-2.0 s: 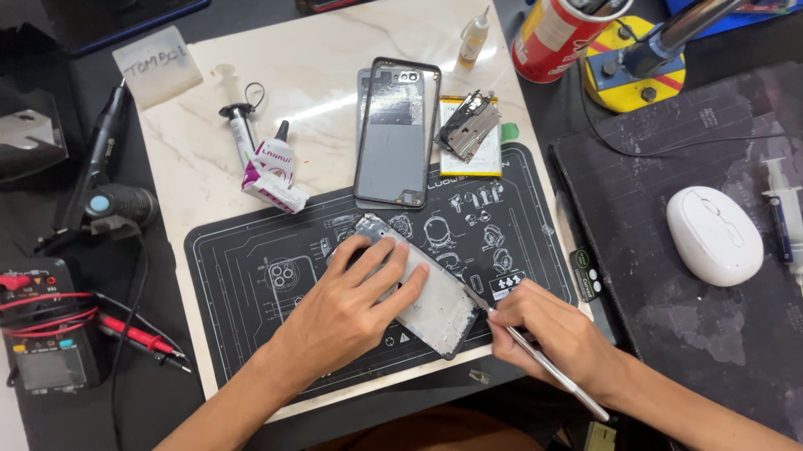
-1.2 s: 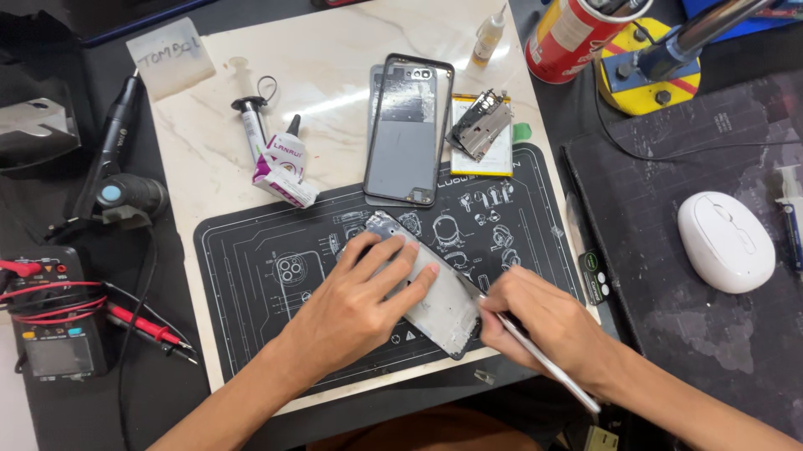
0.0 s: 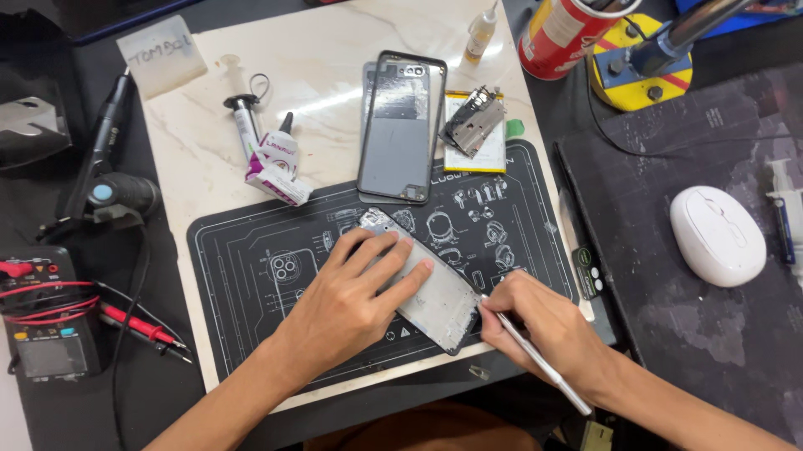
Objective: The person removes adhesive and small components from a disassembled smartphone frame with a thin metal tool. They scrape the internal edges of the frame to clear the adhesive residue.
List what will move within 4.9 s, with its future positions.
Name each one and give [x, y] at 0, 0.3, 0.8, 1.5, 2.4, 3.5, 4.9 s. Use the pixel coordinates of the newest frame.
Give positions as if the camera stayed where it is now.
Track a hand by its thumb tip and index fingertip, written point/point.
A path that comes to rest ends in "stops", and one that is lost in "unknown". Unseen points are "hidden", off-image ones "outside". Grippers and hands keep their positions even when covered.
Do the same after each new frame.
silver smartphone inner frame: [419, 281] [419, 280] [419, 281] [430, 294] stops
thin metal scalpel tool: [531, 351] [528, 349] [520, 341] [525, 346] [499, 322] [508, 329] [523, 343]
left hand: [394, 295]/[425, 263] [394, 297]/[425, 263] [395, 297]/[425, 264] [402, 307]/[421, 277] stops
right hand: [483, 320]/[497, 310] [481, 320]/[494, 307] [475, 315]/[487, 303] [471, 313]/[484, 301] [450, 299]/[459, 284] [450, 307]/[458, 294] [471, 314]/[484, 304]

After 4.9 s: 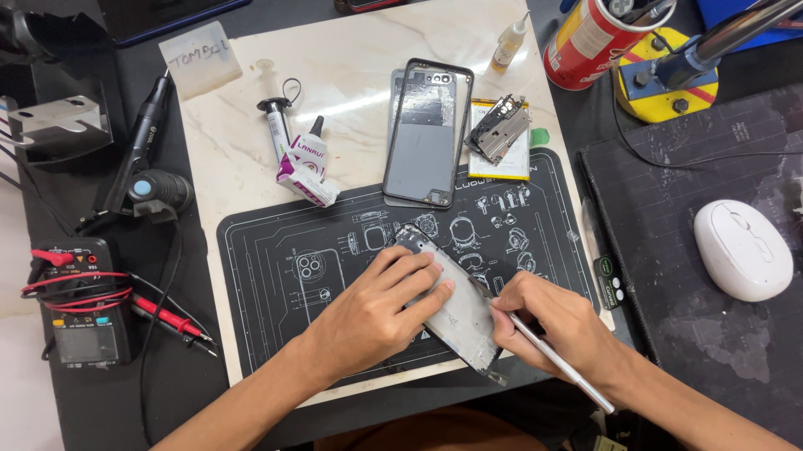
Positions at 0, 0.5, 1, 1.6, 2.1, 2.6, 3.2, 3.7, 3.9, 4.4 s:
thin metal scalpel tool: [543, 348] [527, 337] [526, 335] [518, 327] [528, 324] [550, 334] [532, 331] [520, 321] stops
right hand: [491, 317]/[504, 308] [482, 313]/[493, 299] [475, 309]/[487, 294] [472, 307]/[484, 293] [482, 304]/[489, 289] [496, 308]/[505, 296] [484, 313]/[487, 291] [476, 307]/[482, 287] stops

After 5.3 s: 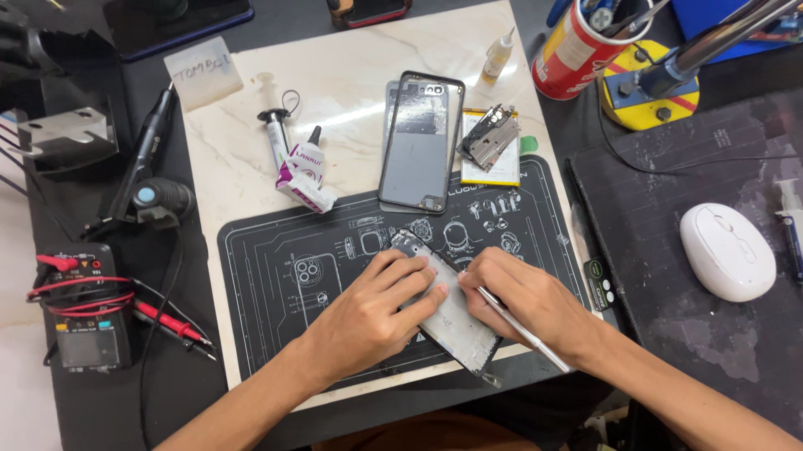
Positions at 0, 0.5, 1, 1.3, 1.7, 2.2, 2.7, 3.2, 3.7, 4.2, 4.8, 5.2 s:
silver smartphone inner frame: [445, 302] [447, 300] [445, 298] [446, 301] [446, 299] [447, 301] [448, 301] [457, 318] stops
thin metal scalpel tool: [509, 318] [516, 323] [509, 321] [511, 323] [512, 323] [512, 325] [512, 323] [510, 322] [517, 331] [505, 331] [511, 325] [515, 335]
left hand: [419, 315]/[439, 288] [417, 313]/[439, 288] [417, 312]/[439, 287] [419, 314]/[439, 290] [417, 315]/[440, 288] [417, 313]/[440, 289] [418, 313]/[440, 289] [433, 324]/[452, 301] stops

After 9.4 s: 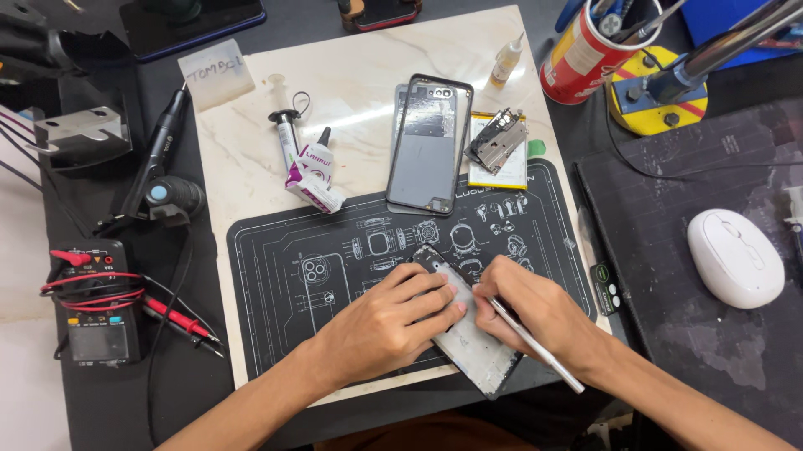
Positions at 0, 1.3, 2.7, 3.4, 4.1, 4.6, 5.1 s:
silver smartphone inner frame: [464, 322] [465, 321] [465, 322] [467, 324] [482, 319] stops
thin metal scalpel tool: [521, 331] [525, 333] [507, 321] [506, 313] [517, 324] [522, 324] [533, 324]
left hand: [435, 327]/[461, 303] [439, 328]/[462, 303] [437, 328]/[455, 308] [437, 332]/[456, 308] [419, 315]/[439, 288] stops
right hand: [475, 310]/[484, 292] [475, 304]/[486, 291] [463, 300]/[477, 283] [463, 298]/[474, 280] [474, 304]/[486, 289] [475, 303]/[485, 287] [486, 303]/[491, 291]

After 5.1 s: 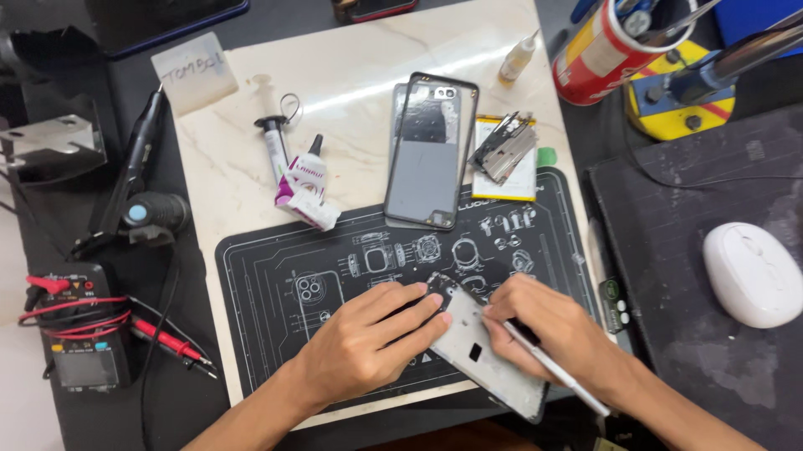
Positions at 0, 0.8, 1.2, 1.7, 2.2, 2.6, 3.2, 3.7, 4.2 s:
thin metal scalpel tool: [538, 353] [530, 347] [527, 348] [527, 349] [528, 355] [525, 359] [527, 355] [553, 354] [544, 370]

